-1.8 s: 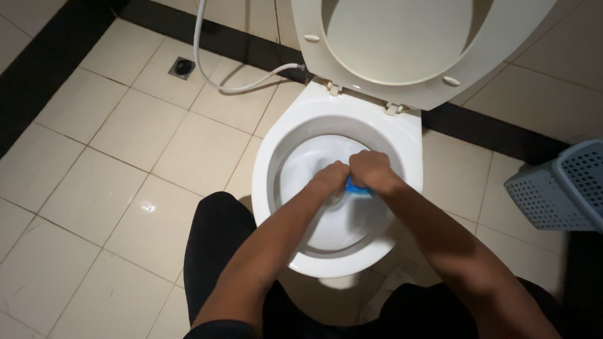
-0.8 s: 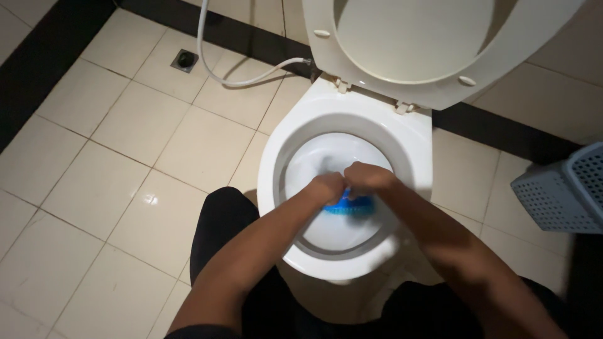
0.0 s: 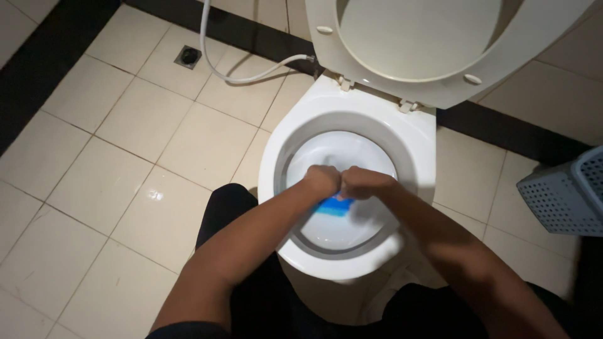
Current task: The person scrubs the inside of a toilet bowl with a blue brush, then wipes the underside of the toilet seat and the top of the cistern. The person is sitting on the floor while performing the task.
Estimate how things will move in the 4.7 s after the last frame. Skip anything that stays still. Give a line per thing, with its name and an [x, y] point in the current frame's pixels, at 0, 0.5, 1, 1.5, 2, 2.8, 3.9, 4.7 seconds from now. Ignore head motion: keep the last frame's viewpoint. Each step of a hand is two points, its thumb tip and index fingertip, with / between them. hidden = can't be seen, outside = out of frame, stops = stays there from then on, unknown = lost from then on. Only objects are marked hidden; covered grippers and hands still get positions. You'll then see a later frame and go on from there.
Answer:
blue scrub brush: [333, 204] [336, 208] [310, 166] [327, 146] [345, 140] [350, 143] [348, 205] [346, 212]
left hand: [335, 186]/[332, 184] [330, 196]/[331, 193] [325, 181]/[320, 172] [330, 167]/[327, 166] [336, 165]/[339, 156] [344, 158]/[343, 163] [342, 194]/[342, 194] [335, 200]/[338, 198]
right hand: [340, 199]/[351, 196] [348, 200]/[355, 199] [339, 165]/[342, 166] [346, 157]/[348, 159] [357, 159]/[356, 159] [364, 162]/[362, 163] [359, 193]/[364, 187] [355, 200]/[368, 196]

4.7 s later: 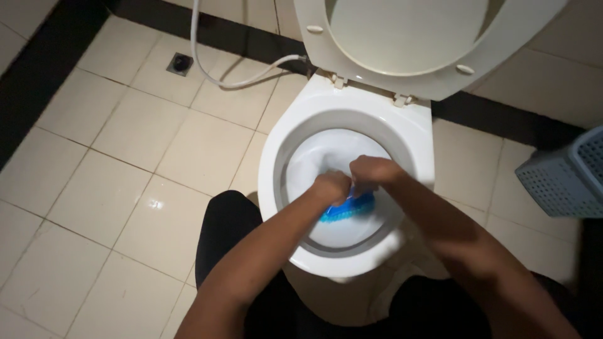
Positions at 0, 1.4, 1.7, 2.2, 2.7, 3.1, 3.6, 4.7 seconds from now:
blue scrub brush: [348, 207] [317, 143] [317, 142] [325, 141] [374, 97] [438, 104] [482, 90] outside
left hand: [337, 196]/[340, 194] [324, 163]/[324, 162] [324, 162]/[327, 164] [321, 164]/[323, 168] [346, 121]/[354, 98] [412, 122]/[420, 104] [450, 112]/[460, 96] [599, 32]/outside
right hand: [357, 195]/[370, 191] [341, 152]/[343, 152] [340, 151]/[342, 150] [339, 160]/[345, 149] [384, 130]/[396, 114] [450, 139]/[463, 126] [488, 122]/[500, 114] outside

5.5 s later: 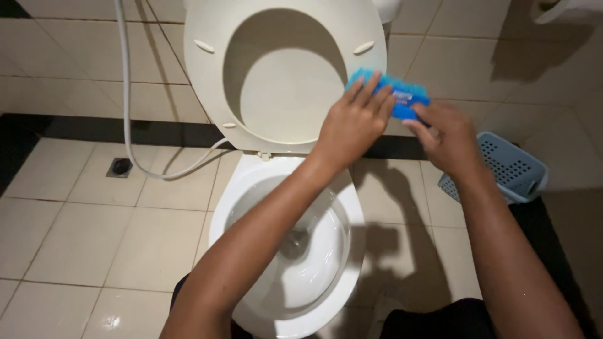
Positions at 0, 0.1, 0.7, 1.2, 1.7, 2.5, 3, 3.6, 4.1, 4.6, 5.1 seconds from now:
blue scrub brush: [389, 95] [380, 110] [375, 99] [377, 92] [361, 117] [364, 114] [366, 82] [361, 72] [314, 7] outside [309, 4]
left hand: [378, 114]/[388, 96] [371, 131]/[379, 113] [368, 121]/[378, 102] [367, 112]/[378, 93] [350, 136]/[360, 122] [349, 132]/[359, 116] [354, 97]/[370, 74] [348, 82]/[365, 55] [295, 19]/outside [205, 19]/outside [286, 20]/outside
right hand: [407, 125]/[414, 109] [397, 139]/[401, 124] [392, 130]/[398, 115] [390, 121]/[400, 111] [372, 146]/[380, 132] [374, 132]/[367, 117] [378, 112]/[375, 84] [366, 106]/[369, 71] [323, 48]/outside [241, 14]/outside [329, 41]/outside

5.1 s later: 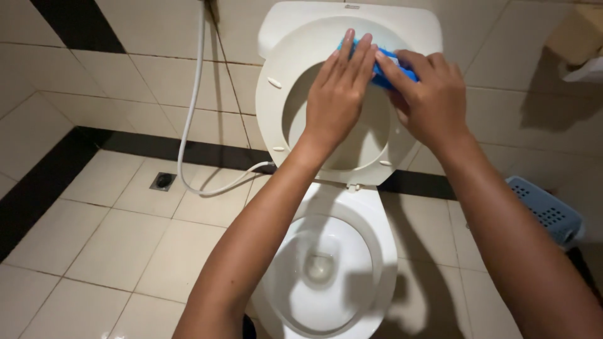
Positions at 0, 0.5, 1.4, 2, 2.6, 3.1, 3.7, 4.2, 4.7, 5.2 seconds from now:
blue scrub brush: [380, 65] [308, 63] [289, 77] [277, 124] [271, 149] [278, 221] [276, 224] [273, 228] [270, 234] [267, 238]
left hand: [356, 75]/[371, 44] [292, 79]/[290, 50] [276, 96]/[265, 71] [257, 149]/[254, 124] [254, 167]/[250, 149] [266, 224]/[259, 214] [266, 227]/[256, 217] [267, 233]/[254, 222] [264, 242]/[250, 230] [261, 246]/[248, 234]
right hand: [392, 94]/[378, 59] [332, 71]/[296, 57] [299, 90]/[273, 76] [284, 140]/[261, 126] [285, 157]/[260, 151] [289, 228]/[267, 212] [288, 229]/[265, 214] [286, 233]/[263, 220] [284, 238]/[260, 226] [281, 243]/[256, 232]

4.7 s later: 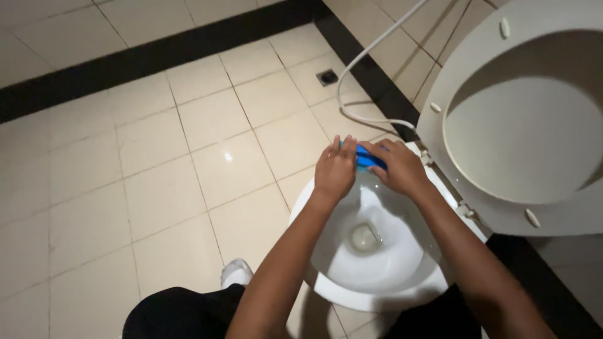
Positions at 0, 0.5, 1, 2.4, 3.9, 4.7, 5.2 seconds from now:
blue scrub brush: [364, 156] [359, 157] [343, 160] [337, 168] [370, 157] stops
left hand: [354, 158]/[352, 140] [349, 159]/[348, 141] [336, 164]/[330, 145] [333, 175]/[324, 155] [363, 162]/[358, 142] [361, 158]/[356, 140] [362, 157]/[357, 137]
right hand: [371, 170]/[363, 142] [366, 171]/[357, 143] [353, 174]/[338, 148] [346, 181]/[332, 157] [378, 171]/[366, 144] stops

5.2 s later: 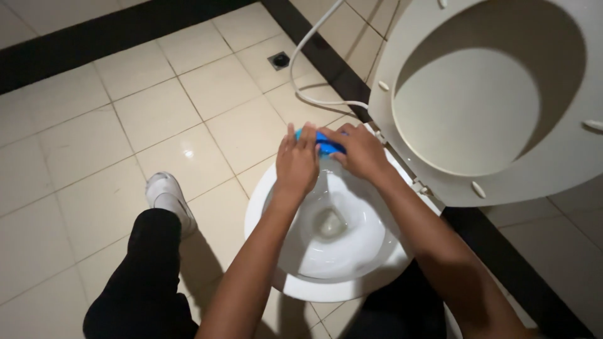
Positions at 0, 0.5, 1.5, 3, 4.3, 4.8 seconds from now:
blue scrub brush: [323, 143] [321, 146] [337, 138] [306, 145] [321, 139] [325, 127]
left hand: [316, 146]/[310, 125] [316, 151]/[311, 130] [330, 136]/[328, 118] [296, 148]/[291, 128] [314, 144]/[311, 124] [315, 125]/[315, 108]
right hand: [332, 159]/[321, 130] [330, 161]/[319, 132] [343, 151]/[335, 121] [317, 158]/[301, 132] [328, 153]/[317, 124] [329, 141]/[322, 110]

